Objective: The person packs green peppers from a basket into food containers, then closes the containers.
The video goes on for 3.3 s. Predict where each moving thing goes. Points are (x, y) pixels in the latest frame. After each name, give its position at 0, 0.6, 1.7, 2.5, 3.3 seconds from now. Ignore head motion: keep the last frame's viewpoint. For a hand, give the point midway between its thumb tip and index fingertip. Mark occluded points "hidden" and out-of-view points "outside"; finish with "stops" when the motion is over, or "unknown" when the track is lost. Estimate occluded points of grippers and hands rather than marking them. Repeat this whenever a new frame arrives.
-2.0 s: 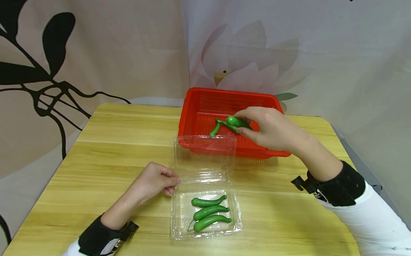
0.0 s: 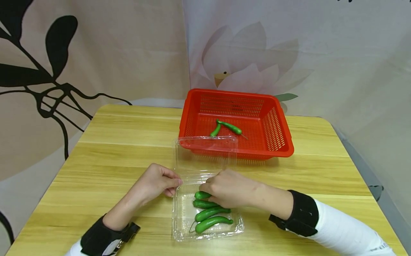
right hand: (205, 199) (206, 199) (206, 195) (208, 156) (222, 115)

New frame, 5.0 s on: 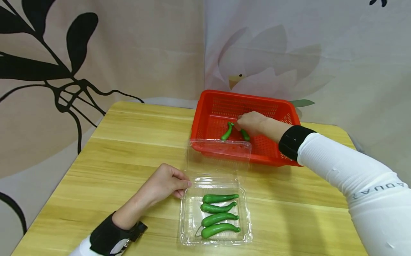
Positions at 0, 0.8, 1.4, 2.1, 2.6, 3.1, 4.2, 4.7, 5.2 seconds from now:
green pepper: (244, 133) (244, 133) (254, 118) (264, 122) (259, 141) (240, 174) (213, 206) stops
right hand: (242, 132) (245, 133) (254, 122) (259, 129) (252, 146) (233, 178) (217, 210) stops

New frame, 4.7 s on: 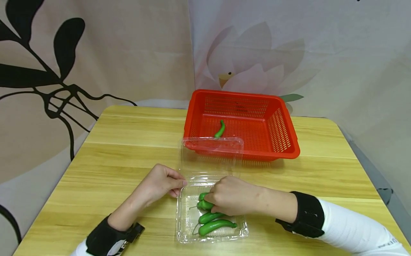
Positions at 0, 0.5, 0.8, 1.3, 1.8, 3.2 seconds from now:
green pepper: (206, 205) (206, 205) (206, 205) (207, 204) (215, 204) (215, 204)
right hand: (212, 209) (212, 209) (211, 209) (206, 203) (206, 179) (214, 108)

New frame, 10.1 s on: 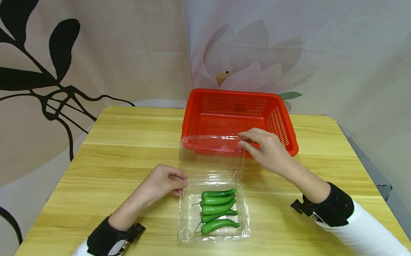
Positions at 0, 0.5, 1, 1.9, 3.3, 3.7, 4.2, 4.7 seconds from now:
clear plastic clamshell container: (213, 192) (217, 190) (221, 190) (230, 193) (233, 184) stops
left hand: (186, 183) (188, 180) (188, 176) (193, 175) (202, 200) (202, 199) stops
right hand: (236, 141) (242, 144) (248, 150) (265, 185) (264, 205) (263, 195) (263, 198) (261, 205)

